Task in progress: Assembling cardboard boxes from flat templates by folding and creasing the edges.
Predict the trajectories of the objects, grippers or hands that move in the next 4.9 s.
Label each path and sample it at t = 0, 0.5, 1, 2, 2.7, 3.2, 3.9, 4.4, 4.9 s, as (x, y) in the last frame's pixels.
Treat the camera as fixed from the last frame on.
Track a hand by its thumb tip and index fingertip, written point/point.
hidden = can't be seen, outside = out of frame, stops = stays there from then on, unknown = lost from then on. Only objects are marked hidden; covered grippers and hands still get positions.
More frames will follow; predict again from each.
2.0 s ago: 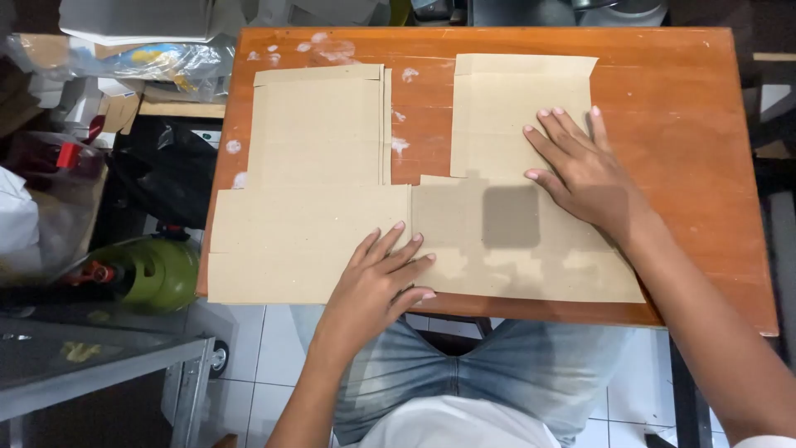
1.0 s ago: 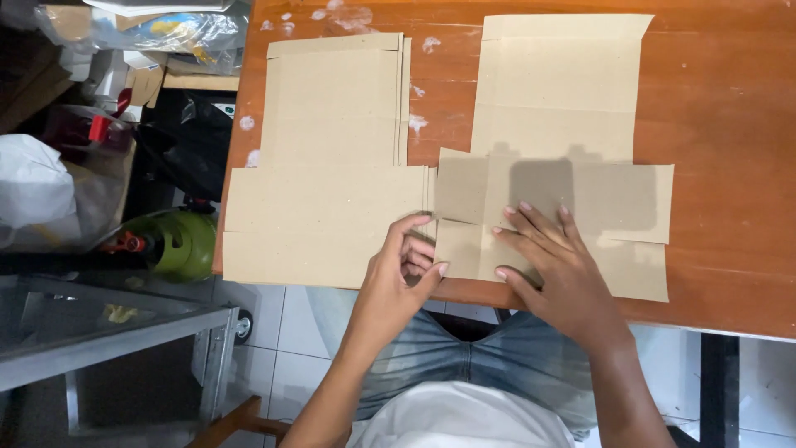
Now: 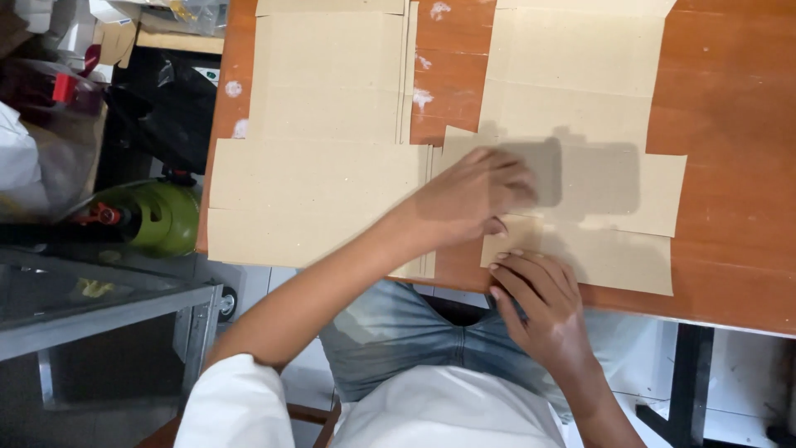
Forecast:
left hand: (508, 236)/(533, 205) (508, 223)/(551, 175) (490, 184)/(546, 164) (481, 166)/(534, 125) (462, 151)/(480, 109) (472, 168)/(487, 142) (501, 186)/(506, 171) (517, 158)/(530, 81) (505, 147)/(527, 93)
right hand: (490, 285)/(491, 269) (480, 276)/(493, 269) (497, 227)/(524, 243) (489, 221)/(530, 233) (491, 230)/(510, 219) (484, 234)/(526, 183) (484, 236)/(494, 224) (490, 214)/(504, 222) (509, 196)/(524, 174)

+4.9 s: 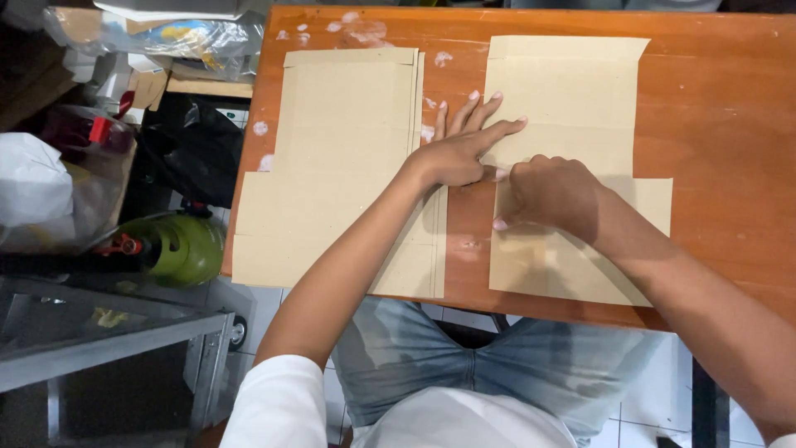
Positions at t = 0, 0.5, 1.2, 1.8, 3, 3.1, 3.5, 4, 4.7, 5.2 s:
flat brown cardboard box template: (563, 172) (563, 171) (561, 170) (558, 170) (564, 175) (562, 174) (560, 179) (558, 178) (549, 173) (547, 176)
left hand: (505, 175)/(523, 128) (508, 163)/(502, 135) (469, 124)/(488, 97) (483, 141)/(489, 117) (506, 124)/(505, 65) (502, 124)/(507, 69) (505, 125)/(504, 69) (485, 111)/(490, 73) (480, 117)/(466, 77) (474, 121)/(464, 82)
right hand: (510, 220)/(524, 200) (499, 193)/(524, 199) (516, 230)/(522, 196) (492, 226)/(506, 152) (499, 226)/(504, 169) (501, 212)/(505, 162) (488, 191)/(494, 179) (490, 175)/(502, 169) (493, 132)/(499, 89) (498, 63)/(483, 60)

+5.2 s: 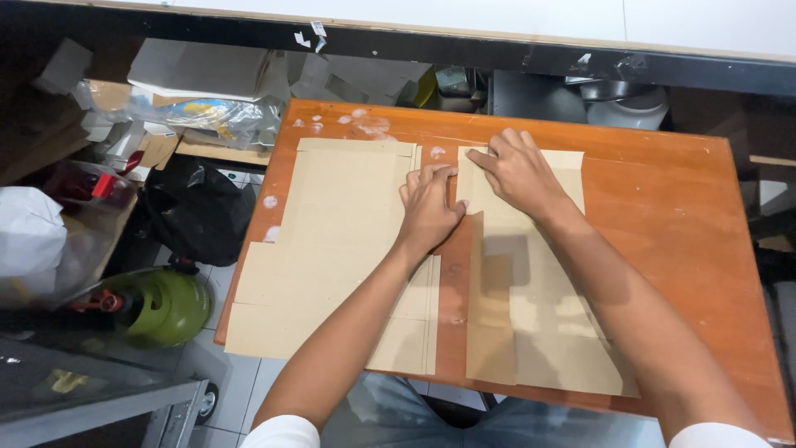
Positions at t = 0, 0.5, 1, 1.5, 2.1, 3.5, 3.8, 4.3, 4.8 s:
left hand: (464, 208)/(455, 174) (461, 191)/(482, 175) (482, 204)/(491, 189) (480, 203)/(464, 172) (468, 166)/(468, 152) (466, 163)/(479, 127) (481, 181)/(476, 128) (483, 184)/(481, 144) (465, 187)/(452, 135)
right hand: (484, 161)/(471, 157) (489, 170)/(475, 165) (494, 158)/(480, 148) (480, 170)/(475, 134) (480, 194)/(485, 149) (482, 171)/(506, 165) (482, 169)/(498, 159) (576, 387)/(597, 332) (600, 353)/(617, 296)

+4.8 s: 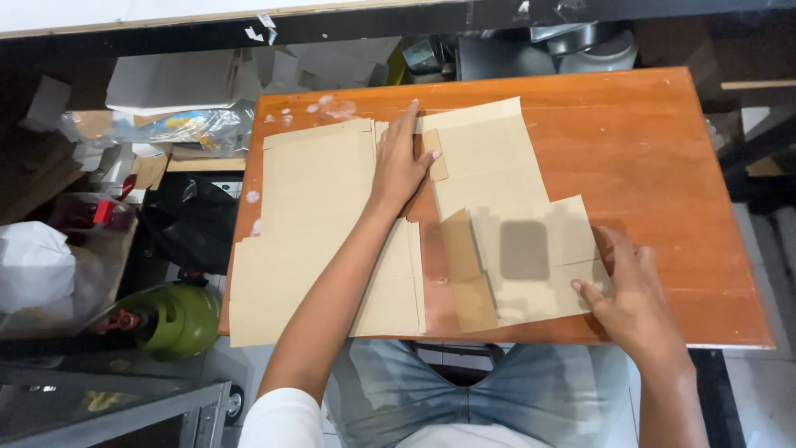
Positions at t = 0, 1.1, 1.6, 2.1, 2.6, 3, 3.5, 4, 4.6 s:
left hand: (437, 152)/(416, 102) (441, 150)/(425, 122) (438, 153)/(412, 121) (437, 150)/(418, 129) (442, 155)/(420, 132) (442, 155)/(422, 141) (442, 161)/(422, 143) (436, 159)/(441, 127) (517, 324)/(525, 252)
right hand: (580, 287)/(591, 231) (461, 144)/(436, 133) (434, 108)/(455, 111) (428, 105)/(437, 117) (432, 124)/(447, 119) (420, 125)/(440, 112) (417, 117)/(447, 110) (487, 120)/(494, 114) (581, 277)/(624, 238)

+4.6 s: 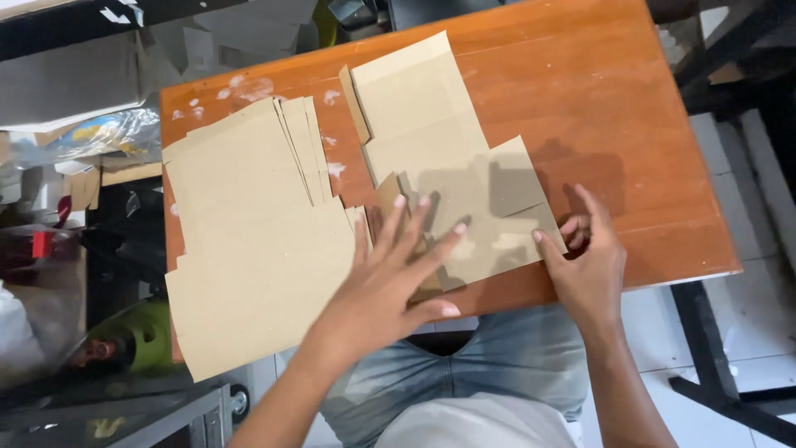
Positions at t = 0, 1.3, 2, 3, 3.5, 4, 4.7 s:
left hand: (465, 311)/(467, 228) (458, 278)/(457, 251) (459, 278)/(454, 255) (472, 277)/(465, 248) (440, 251)/(442, 252) (457, 215)/(451, 175) (459, 216)/(453, 174)
right hand: (538, 236)/(577, 186) (492, 266)/(527, 257) (487, 247)/(521, 227) (503, 205)/(529, 161) (447, 245)/(453, 213) (473, 204)/(470, 171) (475, 228)/(486, 220)

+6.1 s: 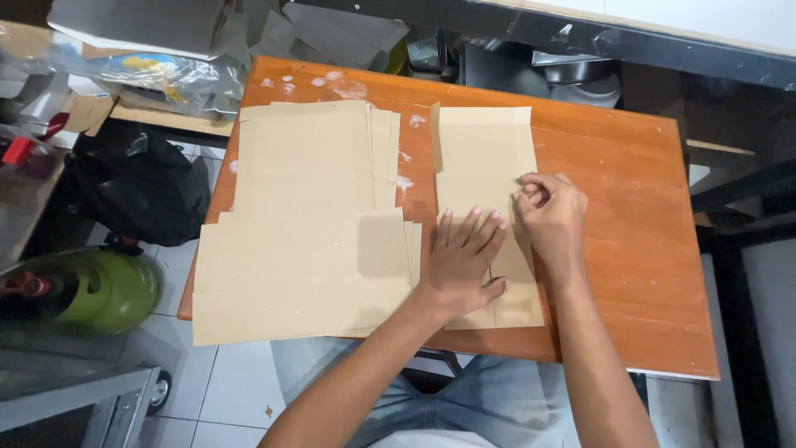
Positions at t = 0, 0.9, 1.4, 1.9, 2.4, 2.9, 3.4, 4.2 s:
left hand: (507, 280)/(505, 226) (529, 173)/(528, 133) (518, 180)/(521, 126) (518, 179)/(526, 132) (518, 178)/(518, 129) (487, 157)/(477, 127) (478, 145)/(471, 124) (512, 134)/(509, 92)
right hand: (519, 199)/(521, 181) (497, 220)/(511, 194) (500, 224)/(514, 188) (510, 220)/(523, 218) (502, 227)/(520, 237) (510, 156)/(545, 142) (498, 161)/(506, 140) (506, 172)/(499, 172)

